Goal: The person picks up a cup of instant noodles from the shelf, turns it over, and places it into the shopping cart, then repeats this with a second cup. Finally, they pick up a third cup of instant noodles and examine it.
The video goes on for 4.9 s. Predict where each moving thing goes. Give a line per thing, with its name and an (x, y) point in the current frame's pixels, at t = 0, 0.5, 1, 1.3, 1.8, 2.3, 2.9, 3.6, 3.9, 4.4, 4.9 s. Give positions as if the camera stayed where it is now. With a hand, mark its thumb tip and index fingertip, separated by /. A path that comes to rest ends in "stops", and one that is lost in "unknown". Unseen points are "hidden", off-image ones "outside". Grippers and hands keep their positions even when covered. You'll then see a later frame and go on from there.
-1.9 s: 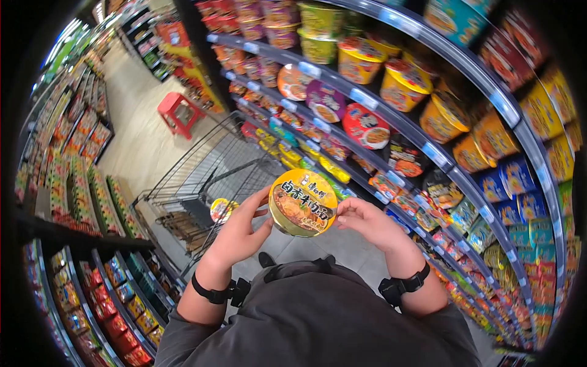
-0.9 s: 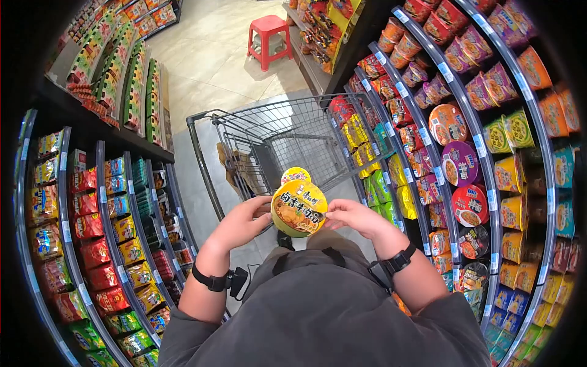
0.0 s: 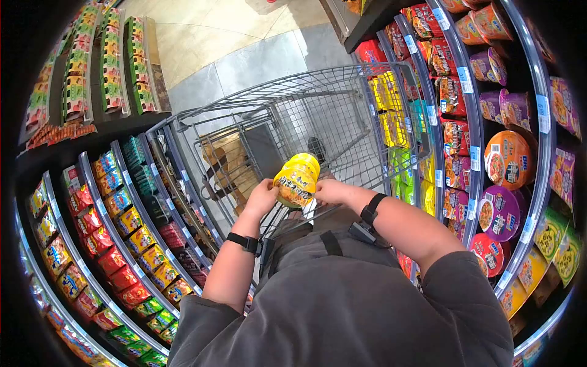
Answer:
yellow braised beef noodle cup: (499, 316) (499, 316) (499, 316) (499, 316) (499, 316) (499, 316) (499, 316) (499, 316) (499, 316) (497, 321) (477, 337)
left hand: (276, 189)/(274, 183) (275, 185)/(272, 180) (254, 199)/(254, 186) (225, 225)/(228, 216) (264, 248)/(271, 245) (378, 279)/(384, 275) (445, 310)/(452, 308) (490, 325)/(500, 322) (492, 320)/(508, 311) (489, 324)/(507, 315) (468, 344)/(488, 338)
right hand: (313, 197)/(316, 198) (314, 194)/(315, 195) (332, 185)/(331, 187) (362, 221)/(360, 220) (384, 286)/(379, 288) (405, 315)/(405, 316) (421, 333)/(422, 333) (460, 342)/(475, 339) (471, 341)/(491, 334) (470, 345)/(482, 344) (451, 358)/(468, 348)

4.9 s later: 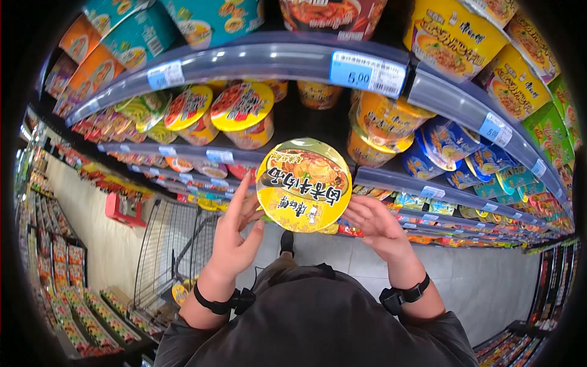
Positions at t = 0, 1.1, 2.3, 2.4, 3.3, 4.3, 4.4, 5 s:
yellow braised beef noodle cup: (304, 185) (182, 303) (153, 279) (159, 272) (198, 264) stops
left hand: (259, 222)/(250, 176) (171, 330)/(163, 313) (144, 291)/(143, 281) (150, 282)/(149, 273) (189, 266)/(194, 271) (145, 283)/(146, 278) (139, 293)/(140, 288) (148, 311)/(147, 303)
right hand: (366, 243)/(351, 199) (204, 297)/(202, 294) (159, 272)/(162, 274) (165, 265)/(169, 267) (203, 260)/(209, 258) (185, 247)/(189, 248) (181, 247)/(185, 249) (218, 267)/(219, 266)

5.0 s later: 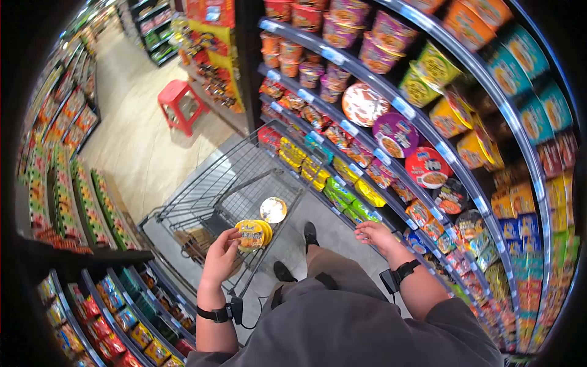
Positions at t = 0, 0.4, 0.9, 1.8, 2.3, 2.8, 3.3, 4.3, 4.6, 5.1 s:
yellow and red tomato noodle cup: (479, 149) (479, 149) (479, 149) (479, 149) (479, 153) (491, 157) (488, 205) (347, 256) (255, 279) (235, 256)
left hand: (236, 242)/(238, 231) (291, 222)/(294, 209) (415, 201)/(416, 190) (461, 170)/(467, 156) (466, 154)/(469, 133) (476, 164)/(483, 138) (470, 219)/(480, 194) (320, 297)/(320, 259) (241, 315)/(224, 284) (219, 289)/(205, 256)
right hand: (363, 228)/(357, 228) (396, 238)/(390, 235) (460, 250)/(457, 246) (490, 221)/(488, 205) (491, 186)/(494, 165) (501, 195)/(504, 170) (497, 241)/(494, 214) (389, 248)/(371, 235) (301, 264)/(284, 253) (273, 238)/(269, 239)

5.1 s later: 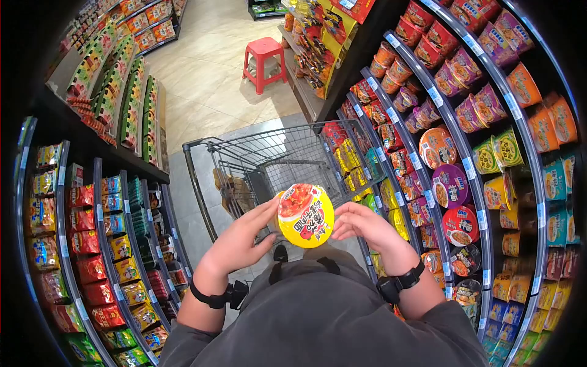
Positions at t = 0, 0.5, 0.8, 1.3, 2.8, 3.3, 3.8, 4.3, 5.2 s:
yellow and red tomato noodle cup: (305, 216) (316, 168) (318, 177) (319, 189) stops
left hand: (274, 239)/(280, 201) (298, 171)/(299, 158) (307, 169)/(305, 169) (311, 185)/(306, 187) (253, 208)/(257, 198) (317, 227)/(322, 216) (403, 266)/(408, 254) (431, 278)/(437, 267) (488, 192)/(494, 184)
right hand: (341, 217)/(334, 216) (337, 177)/(334, 179) (330, 184)/(331, 186) (326, 193)/(328, 195) (376, 233)/(371, 231) (401, 269)/(397, 265) (432, 321)/(431, 316) (443, 324)/(442, 320) (503, 257)/(502, 244)

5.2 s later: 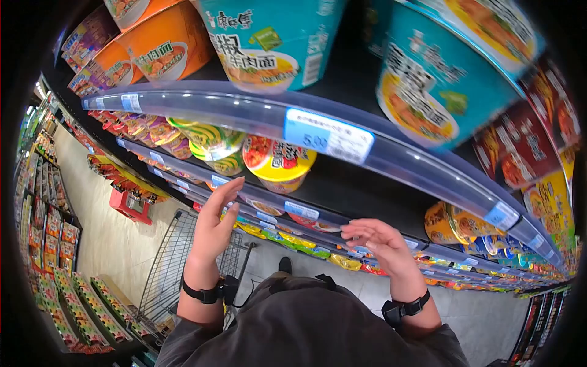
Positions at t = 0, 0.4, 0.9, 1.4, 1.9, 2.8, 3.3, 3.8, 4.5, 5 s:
yellow and red tomato noodle cup: (279, 163) (275, 170) (296, 175) (334, 288) (338, 336) outside (164, 354) (179, 310) (194, 290) (192, 291)
left hand: (237, 207)/(240, 182) (245, 188)/(244, 157) (260, 209)/(254, 165) (295, 317)/(288, 286) (306, 360)/(309, 340) outside/(159, 366) (163, 366)/(155, 352) (173, 319)/(172, 309) (187, 297)/(187, 294) (182, 306)/(181, 301)
right hand: (366, 244)/(352, 222) (334, 209)/(327, 179) (353, 233)/(334, 214) (397, 319)/(379, 286) (389, 347)/(367, 322) outside/(187, 360) (176, 354)/(176, 346) (187, 302)/(189, 300) (200, 284)/(202, 283) (198, 284)/(199, 284)

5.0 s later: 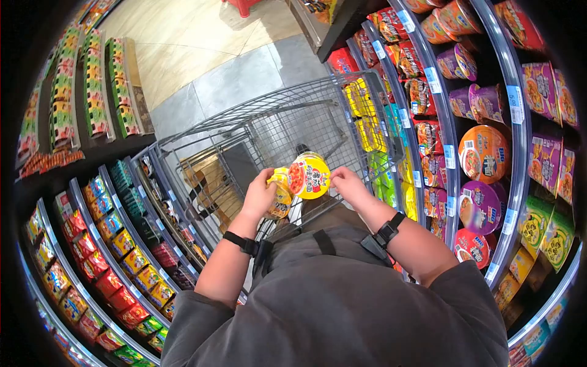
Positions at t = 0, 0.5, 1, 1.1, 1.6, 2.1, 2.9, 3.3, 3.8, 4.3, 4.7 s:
yellow braised beef noodle cup: (276, 201) (271, 203) (259, 244) (265, 267) (349, 344) (443, 350) (482, 336) (497, 323) (494, 314) stops
left hand: (273, 184)/(272, 171) (257, 203)/(254, 191) (234, 253)/(229, 225) (241, 282)/(231, 249) (333, 355)/(338, 317) (425, 357)/(465, 325) (467, 337)/(496, 320) (487, 322)/(512, 303) (487, 306)/(502, 295) (485, 309)/(506, 303) (470, 312)/(482, 309)
right hand: (330, 181)/(328, 178) (285, 214)/(283, 212) (287, 241)/(285, 243) (305, 258)/(302, 261) (383, 354)/(373, 350) (440, 363)/(448, 347) (453, 357)/(472, 338) (473, 345)/(489, 325) (473, 336)/(487, 319) (457, 346)/(469, 332) (444, 341)/(450, 329)

